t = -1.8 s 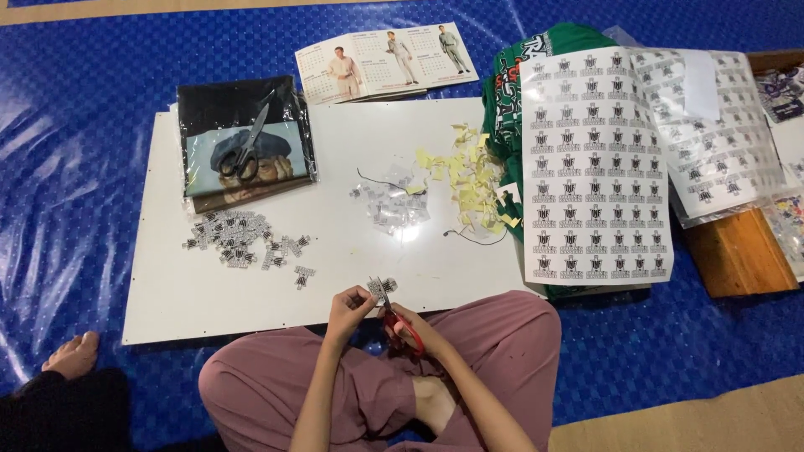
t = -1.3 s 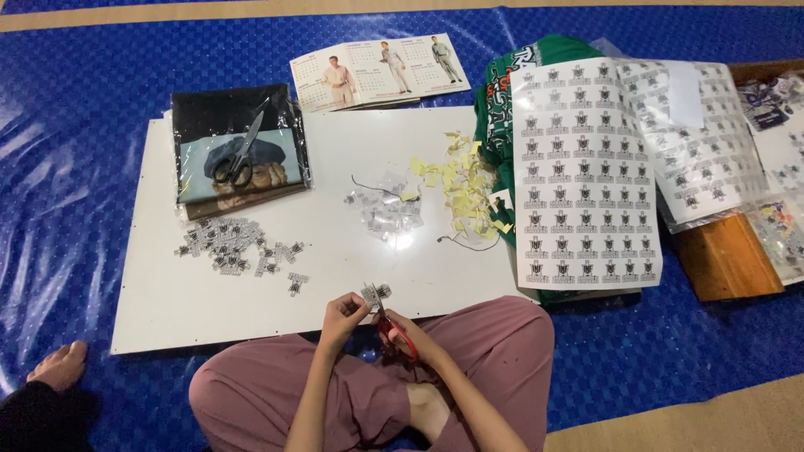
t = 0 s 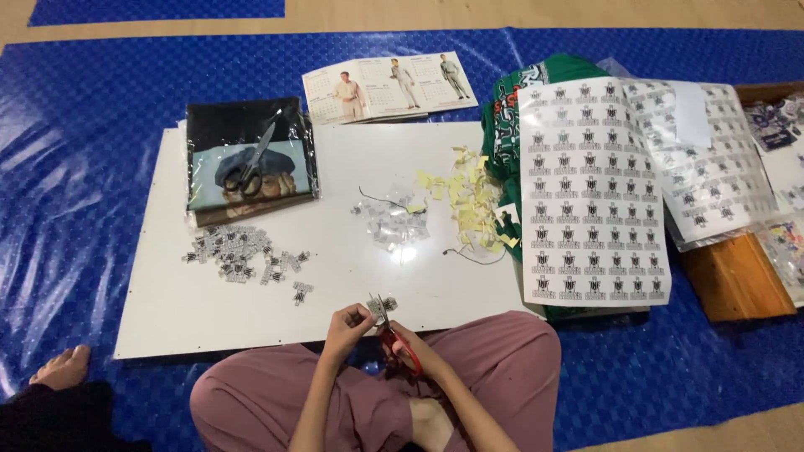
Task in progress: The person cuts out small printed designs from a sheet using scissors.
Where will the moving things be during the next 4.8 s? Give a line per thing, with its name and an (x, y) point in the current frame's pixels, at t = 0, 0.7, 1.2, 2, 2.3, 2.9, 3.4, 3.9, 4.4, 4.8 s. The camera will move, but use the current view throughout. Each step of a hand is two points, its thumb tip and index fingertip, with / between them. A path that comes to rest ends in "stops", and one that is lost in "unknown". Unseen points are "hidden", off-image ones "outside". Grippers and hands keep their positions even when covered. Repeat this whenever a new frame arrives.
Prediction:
right hand: (392, 346)/(376, 325) (400, 345)/(376, 332) (399, 347)/(381, 343) (396, 338)/(373, 335) (396, 347)/(377, 342) stops

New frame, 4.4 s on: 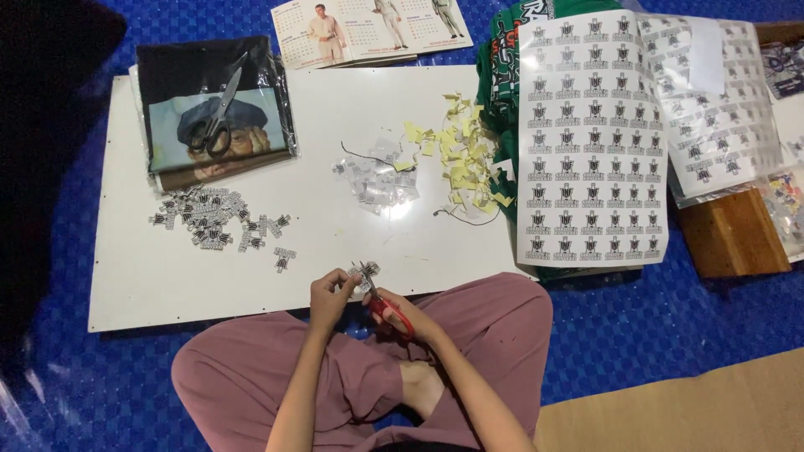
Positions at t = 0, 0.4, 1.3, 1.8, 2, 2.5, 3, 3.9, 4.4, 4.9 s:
small printed logo cutout: (363, 275) (363, 276) (362, 275) (363, 274) (364, 274) (360, 276) (347, 270) (345, 261) stops
left hand: (360, 277)/(353, 290) (360, 278)/(353, 289) (362, 279)/(354, 290) (364, 280)/(353, 291) (370, 283)/(356, 295) (356, 276)/(355, 292) (344, 269)/(341, 282) (343, 268)/(344, 283) (336, 267)/(341, 280) (334, 266)/(341, 279)
right hand: (387, 311)/(367, 308) (389, 314)/(368, 311) (389, 318)/(366, 312) (389, 316)/(364, 309) (391, 312)/(368, 305) (384, 316)/(364, 301) (375, 311)/(357, 306) (372, 315)/(360, 297) (367, 318)/(360, 297) (366, 320)/(361, 296)

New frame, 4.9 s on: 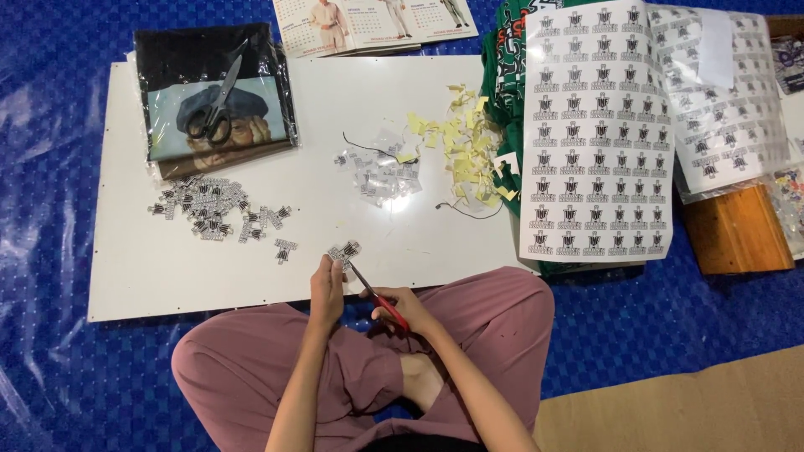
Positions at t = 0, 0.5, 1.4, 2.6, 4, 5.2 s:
red-handled scissors: (378, 298) (378, 298) (378, 298) (378, 299) (403, 278) (405, 279)
small printed logo cutout: (344, 256) (343, 255) (343, 256) (342, 256) (376, 270) (363, 259)
left hand: (337, 260)/(343, 273) (336, 260)/(342, 274) (337, 261)/(342, 275) (335, 261)/(341, 274) (370, 275)/(361, 270) (365, 263)/(367, 262)
right hand: (368, 314)/(363, 290) (370, 312)/(363, 289) (370, 312)/(364, 290) (369, 312)/(364, 291) (383, 281)/(386, 264) (386, 280)/(390, 261)

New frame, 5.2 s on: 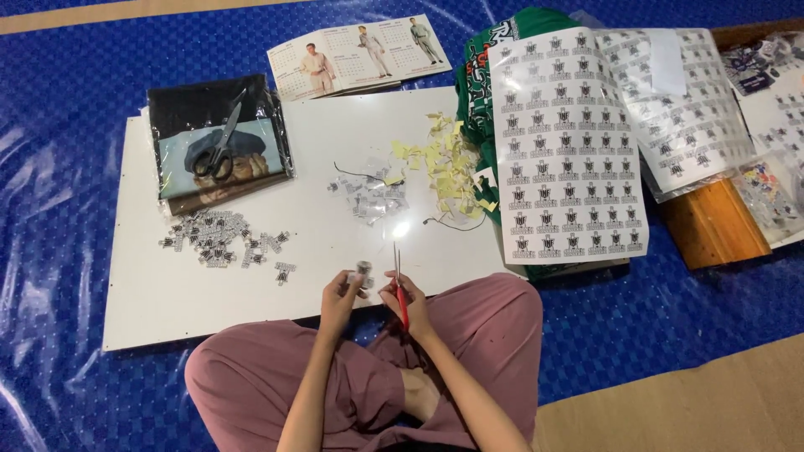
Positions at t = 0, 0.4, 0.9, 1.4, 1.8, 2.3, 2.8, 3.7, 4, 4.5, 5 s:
red-handled scissors: (401, 291) (381, 306) stops
left hand: (362, 278)/(364, 278) (346, 275)/(354, 272) (349, 274)/(351, 269) (358, 277)/(354, 268) (361, 277)/(353, 274) stops
right hand: (383, 294)/(386, 275) (369, 309)/(362, 301) (367, 311)/(362, 306) (370, 307)/(365, 306) (369, 306)/(366, 308) (374, 304)/(366, 307) (375, 302)/(368, 308) (377, 307)/(366, 305) (375, 306)/(372, 309) (378, 303)/(375, 309) (377, 309)/(372, 307)

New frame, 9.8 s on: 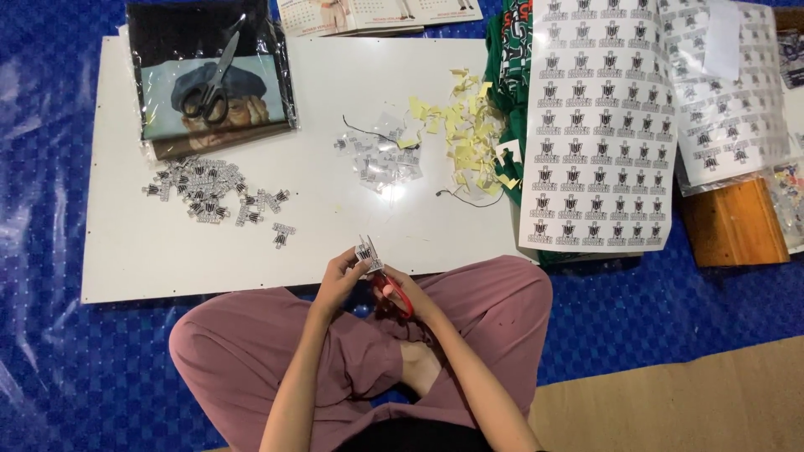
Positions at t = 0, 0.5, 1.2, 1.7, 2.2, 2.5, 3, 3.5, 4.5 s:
red-handled scissors: (384, 281) (384, 281) (384, 281) (384, 281) (383, 280) (383, 280) (383, 281) (384, 281) (404, 266)
right hand: (386, 295)/(366, 272) (389, 294)/(368, 271) (388, 292)/(368, 265) (386, 292)/(368, 268) (385, 292)/(369, 266) (384, 293)/(369, 267) (384, 292)/(367, 267) (385, 291)/(368, 267) (383, 266)/(386, 256)

